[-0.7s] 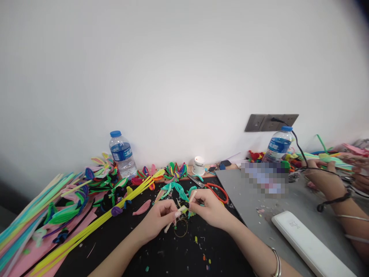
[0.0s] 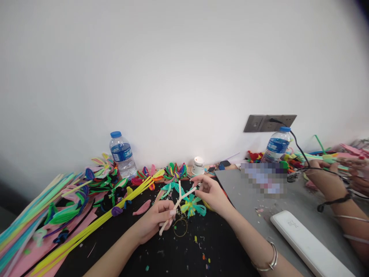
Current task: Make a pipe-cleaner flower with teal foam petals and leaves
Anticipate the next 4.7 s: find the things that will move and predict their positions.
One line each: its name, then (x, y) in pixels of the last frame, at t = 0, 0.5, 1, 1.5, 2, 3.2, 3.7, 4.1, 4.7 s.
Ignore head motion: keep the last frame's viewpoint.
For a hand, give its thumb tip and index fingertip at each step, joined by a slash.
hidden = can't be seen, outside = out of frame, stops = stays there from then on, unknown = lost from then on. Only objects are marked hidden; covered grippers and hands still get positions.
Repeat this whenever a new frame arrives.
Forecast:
pale peach pipe cleaner: (175, 207) (174, 222) (175, 216) (179, 207) (174, 214) (178, 207) (174, 216) (172, 217) (171, 212)
left hand: (176, 211)/(171, 218) (174, 226)/(171, 230) (177, 219)/(171, 223) (177, 208)/(175, 218) (175, 219)/(170, 224) (178, 208)/(174, 216) (173, 222)/(169, 226) (172, 220)/(168, 225) (172, 215)/(166, 221)
right hand: (194, 192)/(191, 183) (185, 215)/(184, 216) (188, 207)/(190, 217) (190, 202)/(192, 212) (192, 198)/(185, 183) (188, 199)/(191, 208) (188, 205)/(181, 195) (186, 212)/(183, 210) (187, 211)/(180, 206)

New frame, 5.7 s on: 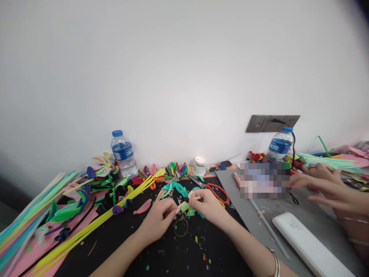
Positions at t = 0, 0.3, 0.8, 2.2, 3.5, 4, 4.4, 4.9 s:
pale peach pipe cleaner: (180, 207) (175, 210) (172, 216) (182, 213) (180, 207) (181, 211) (183, 211) (179, 212)
left hand: (179, 208)/(176, 218) (177, 214)/(171, 219) (172, 220)/(167, 223) (182, 212)/(185, 226) (181, 208)/(179, 222) (182, 210)/(178, 223) (181, 210)/(178, 224) (180, 210)/(174, 220)
right hand: (190, 201)/(191, 206) (192, 200)/(184, 185) (186, 211)/(181, 208) (184, 211)/(185, 219) (190, 194)/(185, 200) (185, 209)/(187, 214) (185, 208)/(187, 212) (183, 212)/(181, 210)

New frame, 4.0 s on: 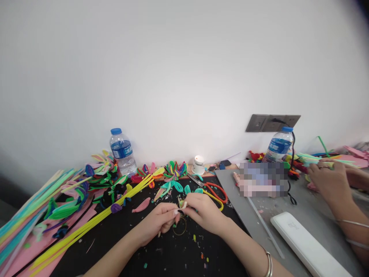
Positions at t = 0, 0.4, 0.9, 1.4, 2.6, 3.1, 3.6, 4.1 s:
right hand: (183, 208)/(185, 213) (184, 207)/(185, 211) (181, 211)/(179, 209) (184, 206)/(188, 217) (185, 210)/(188, 215) (183, 213)/(179, 206) (185, 208)/(190, 215) (186, 209)/(183, 191)

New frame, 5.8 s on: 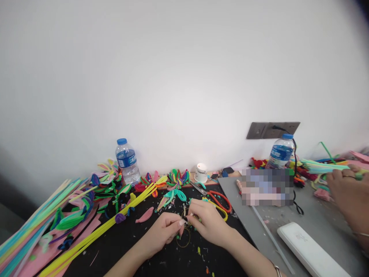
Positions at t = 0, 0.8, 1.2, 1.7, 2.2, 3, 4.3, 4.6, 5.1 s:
pale peach pipe cleaner: (184, 222) (183, 221) (184, 221) (180, 212) (182, 218) (182, 215) (183, 218) (184, 221) (184, 218)
left hand: (185, 220)/(180, 235) (183, 219)/(177, 231) (184, 220)/(178, 234) (180, 212)/(177, 226) (182, 216)/(177, 229) (181, 214)/(177, 229) (182, 217)/(177, 229) (184, 221)/(178, 233) (182, 218)/(176, 233)
right hand: (189, 216)/(192, 222) (189, 221)/(185, 218) (188, 219)/(192, 227) (190, 214)/(189, 204) (187, 216)/(187, 217) (191, 211)/(188, 209) (189, 216)/(186, 216) (190, 216)/(192, 223) (190, 215)/(194, 221)

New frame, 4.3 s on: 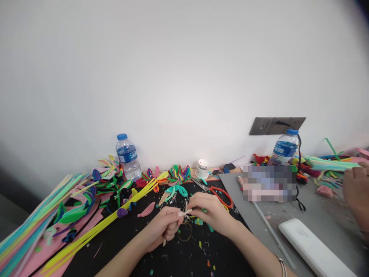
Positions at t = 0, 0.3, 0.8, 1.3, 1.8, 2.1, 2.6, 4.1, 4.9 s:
left hand: (183, 212)/(178, 224) (185, 216)/(180, 228) (183, 214)/(178, 228) (184, 215)/(178, 226) (185, 214)/(178, 227) (185, 213)/(180, 228) (183, 213)/(178, 228) (181, 214)/(177, 227) (188, 221)/(192, 233)
right hand: (190, 212)/(187, 212) (191, 212)/(193, 219) (192, 210)/(195, 216) (190, 214)/(188, 214) (191, 212)/(192, 217) (193, 210)/(197, 219) (193, 204)/(195, 212) (191, 210)/(196, 216) (194, 204)/(200, 213)

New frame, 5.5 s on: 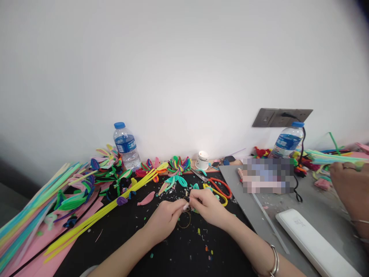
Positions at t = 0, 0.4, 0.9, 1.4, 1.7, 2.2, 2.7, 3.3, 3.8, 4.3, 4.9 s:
pale peach pipe cleaner: (188, 205) (191, 209) (190, 204) (190, 202) (189, 186) (189, 185) (188, 184) (189, 216) (181, 220) (183, 224) (181, 220)
teal flower with yellow center: (196, 202) (196, 202) (196, 202) (196, 202) (196, 202) (196, 202) (196, 202) (196, 202) (196, 202) (199, 199) (195, 193)
left hand: (184, 205)/(186, 215) (184, 211)/(191, 217) (184, 209)/(190, 211) (184, 204)/(188, 208) (176, 191)/(179, 193) (172, 190)/(174, 197) (170, 189)/(173, 193) (169, 183)/(178, 192) (190, 206)/(187, 211) (191, 208)/(186, 216) (189, 203)/(184, 211)
right hand: (191, 198)/(197, 208) (190, 201)/(197, 213) (190, 198)/(200, 207) (194, 191)/(204, 199) (204, 178)/(210, 189) (205, 177)/(210, 187) (206, 176)/(210, 186) (201, 190)/(210, 197) (201, 184)/(202, 178) (202, 186)/(201, 187) (248, 177)/(246, 170)

